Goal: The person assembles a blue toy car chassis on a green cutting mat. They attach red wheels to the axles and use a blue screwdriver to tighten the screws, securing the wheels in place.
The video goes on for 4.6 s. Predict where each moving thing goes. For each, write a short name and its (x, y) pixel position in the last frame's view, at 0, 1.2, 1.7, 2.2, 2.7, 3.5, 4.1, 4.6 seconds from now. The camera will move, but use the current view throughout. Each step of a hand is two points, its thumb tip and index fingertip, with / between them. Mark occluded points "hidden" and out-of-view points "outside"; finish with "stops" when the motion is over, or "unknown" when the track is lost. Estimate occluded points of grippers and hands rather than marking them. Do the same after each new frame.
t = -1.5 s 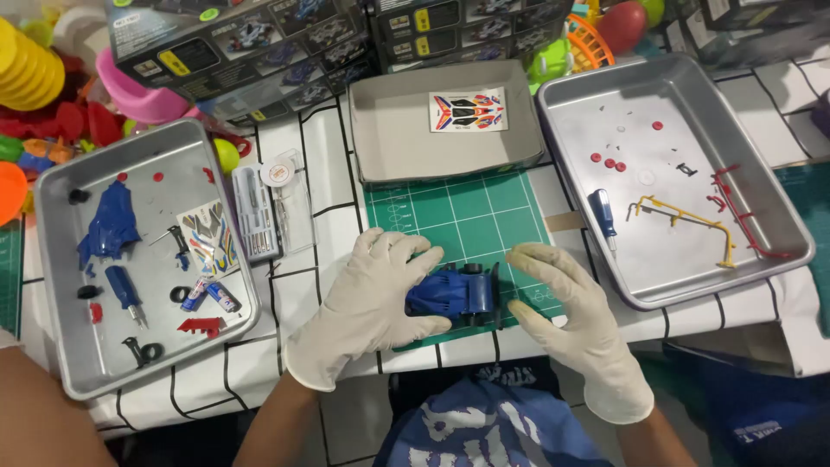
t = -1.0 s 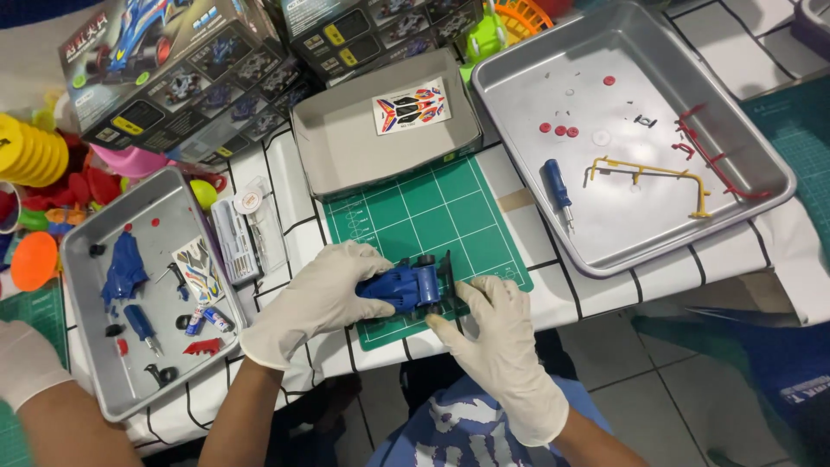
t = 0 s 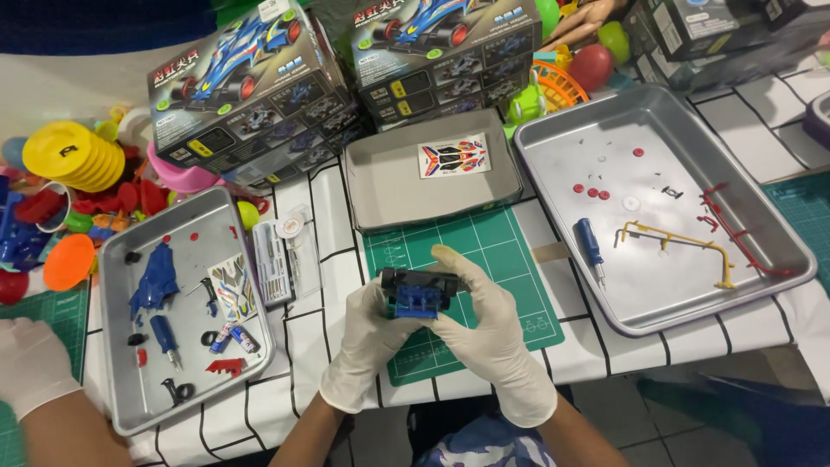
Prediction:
blue toy car chassis: (418, 292) (399, 284) (388, 288) (417, 304) (454, 351) (459, 363) (472, 419) (476, 418)
small black plastic clip: (672, 192) (672, 192) (664, 188) (633, 207) hidden hidden hidden hidden
left hand: (432, 317)/(418, 291) (430, 301)/(412, 290) (394, 294)/(390, 275) (400, 311)/(407, 292) (459, 383)/(435, 331) (455, 353)/(437, 348) (465, 393)/(448, 378) (472, 389)/(449, 373)
right hand: (415, 313)/(439, 252) (491, 318)/(495, 193) (691, 200)/(678, 192) (640, 222)/(639, 211) (482, 355)/(472, 358) (483, 378)/(476, 368) (496, 434)/(480, 412) (497, 463)/(495, 438)

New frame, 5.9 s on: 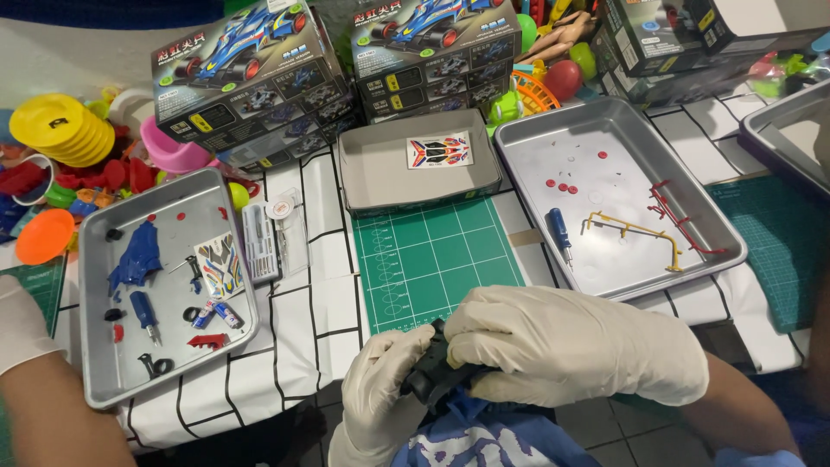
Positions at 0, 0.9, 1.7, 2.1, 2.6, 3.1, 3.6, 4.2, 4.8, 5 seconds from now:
blue toy car chassis: (441, 366) (422, 293) (436, 272) (434, 276) (446, 274) (455, 275) (469, 280) (450, 267) (447, 294) (439, 291)
left hand: (430, 347)/(423, 334) (438, 301)/(424, 277) (406, 249)/(389, 228) (378, 303)/(382, 275) (421, 339)/(394, 296) (437, 310)/(406, 286) (457, 323)/(427, 289) (423, 322)/(413, 289) (417, 307)/(405, 310) (402, 299)/(396, 297)
right hand: (462, 384)/(458, 366) (484, 251)/(478, 212) (448, 257)/(478, 227) (460, 259)/(491, 226) (466, 269)/(484, 240) (472, 264)/(467, 251) (479, 265)/(470, 257) (485, 265)/(488, 238) (472, 300)/(503, 264) (462, 304)/(495, 264)

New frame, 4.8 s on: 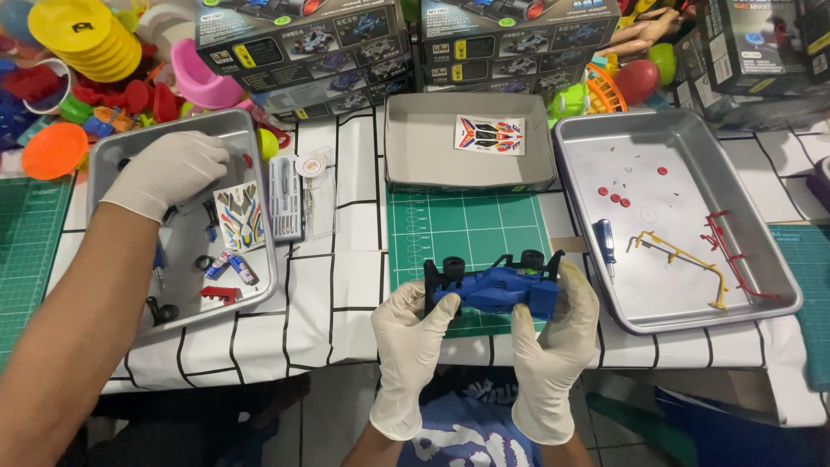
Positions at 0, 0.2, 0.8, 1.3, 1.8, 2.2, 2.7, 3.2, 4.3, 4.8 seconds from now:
blue toy car chassis: (495, 289) (485, 283) (471, 263) (471, 264) (450, 248) (470, 258) stops
small red wheel: (625, 202) (625, 202) (625, 202) (625, 202) (625, 202) (625, 202) (627, 195) (534, 313) (508, 309) (507, 308)
left hand: (457, 297)/(443, 297) (442, 284)/(434, 281) (408, 254)/(410, 256) (463, 301)/(453, 236) (460, 289)/(406, 248) (471, 309)/(436, 266) (448, 310)/(428, 273) (459, 319)/(446, 314) stops
right hand: (521, 301)/(566, 269) (510, 303)/(554, 266) (492, 307)/(525, 247) (714, 304)/(713, 280) (702, 255)/(681, 252) (635, 200)/(622, 200) (635, 204)/(632, 207) (536, 322)/(537, 307) (506, 316)/(518, 314) (548, 327)/(543, 305)

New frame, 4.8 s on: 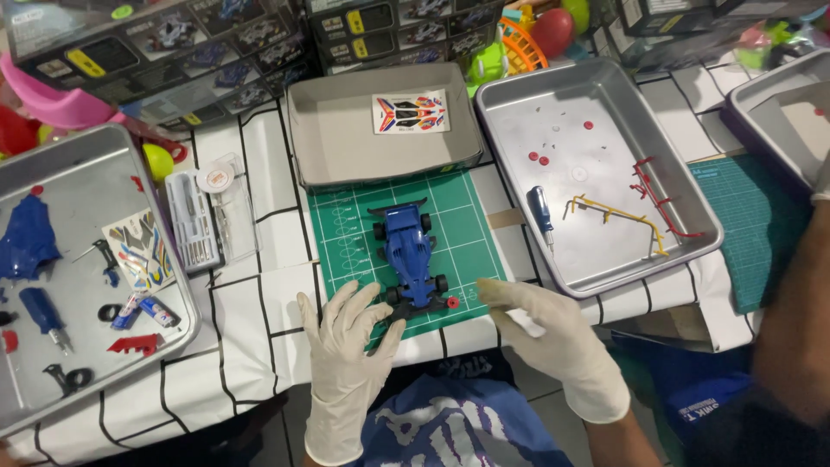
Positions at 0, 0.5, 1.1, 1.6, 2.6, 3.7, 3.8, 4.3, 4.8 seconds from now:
tiny metal screw: hidden hidden hidden hidden (483, 343) (457, 323) (462, 317) (448, 308) (462, 289)
left hand: (404, 321)/(389, 316) (384, 337)/(376, 321) (366, 347)/(354, 326) (368, 351)/(362, 332) (484, 340)/(475, 355) (453, 323)/(446, 337) (458, 323)/(455, 324) (432, 304)/(427, 306) (433, 319)/(382, 251)
right hand: (493, 313)/(484, 294) (582, 143)/(564, 117) (650, 129)/(624, 110) (615, 141)/(598, 113) (492, 330)/(485, 292) (470, 318)/(487, 299) (472, 313)/(484, 287) (461, 306)/(476, 280) (466, 293)/(462, 280)

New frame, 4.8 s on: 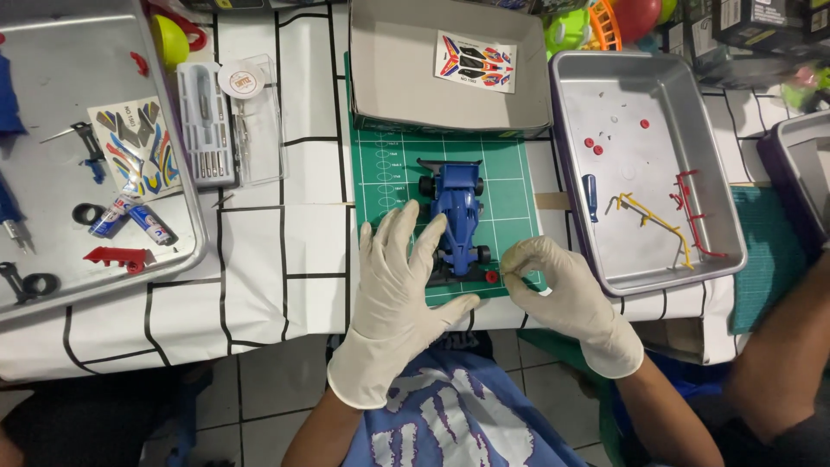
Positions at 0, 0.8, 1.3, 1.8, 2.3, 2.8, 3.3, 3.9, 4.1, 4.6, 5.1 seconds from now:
tiny metal screw: (506, 272) (492, 270) stops
right hand: (507, 277)/(508, 264) (500, 281)/(497, 266) (498, 282)/(493, 265) (495, 281)/(487, 264) (495, 282)/(483, 264) (497, 282)/(487, 265) (501, 283)/(491, 261) (496, 281)/(489, 266) stops

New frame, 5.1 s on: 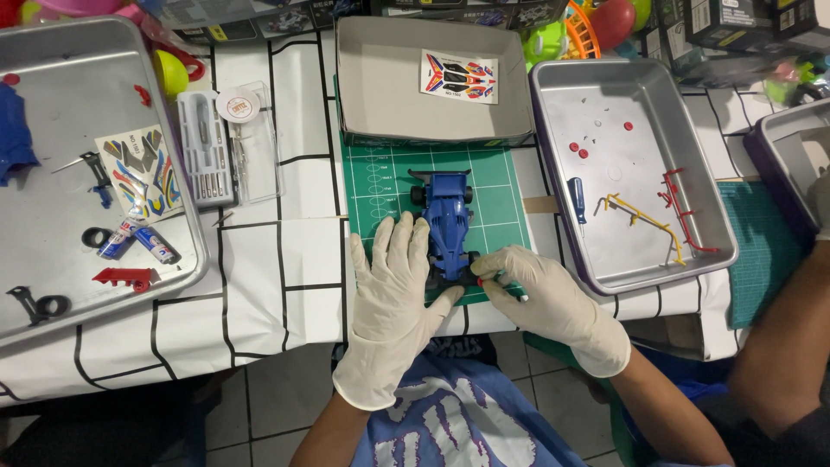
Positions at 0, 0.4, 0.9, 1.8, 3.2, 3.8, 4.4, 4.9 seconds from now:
blue screwdriver: (576, 201) (576, 201) (576, 201) (576, 201) (530, 245) (527, 246) (527, 250) (530, 259)
left hand: (463, 290)/(424, 222) (464, 291)/(425, 221) (464, 291)/(425, 223) (464, 292)/(426, 223) (476, 286)/(480, 261) stops
right hand: (487, 283)/(474, 270) (486, 281)/(472, 269) (486, 284)/(470, 269) (485, 288)/(473, 272) (534, 239)/(503, 243) (522, 244)/(499, 250) (506, 250)/(502, 255) (521, 262)/(501, 256)

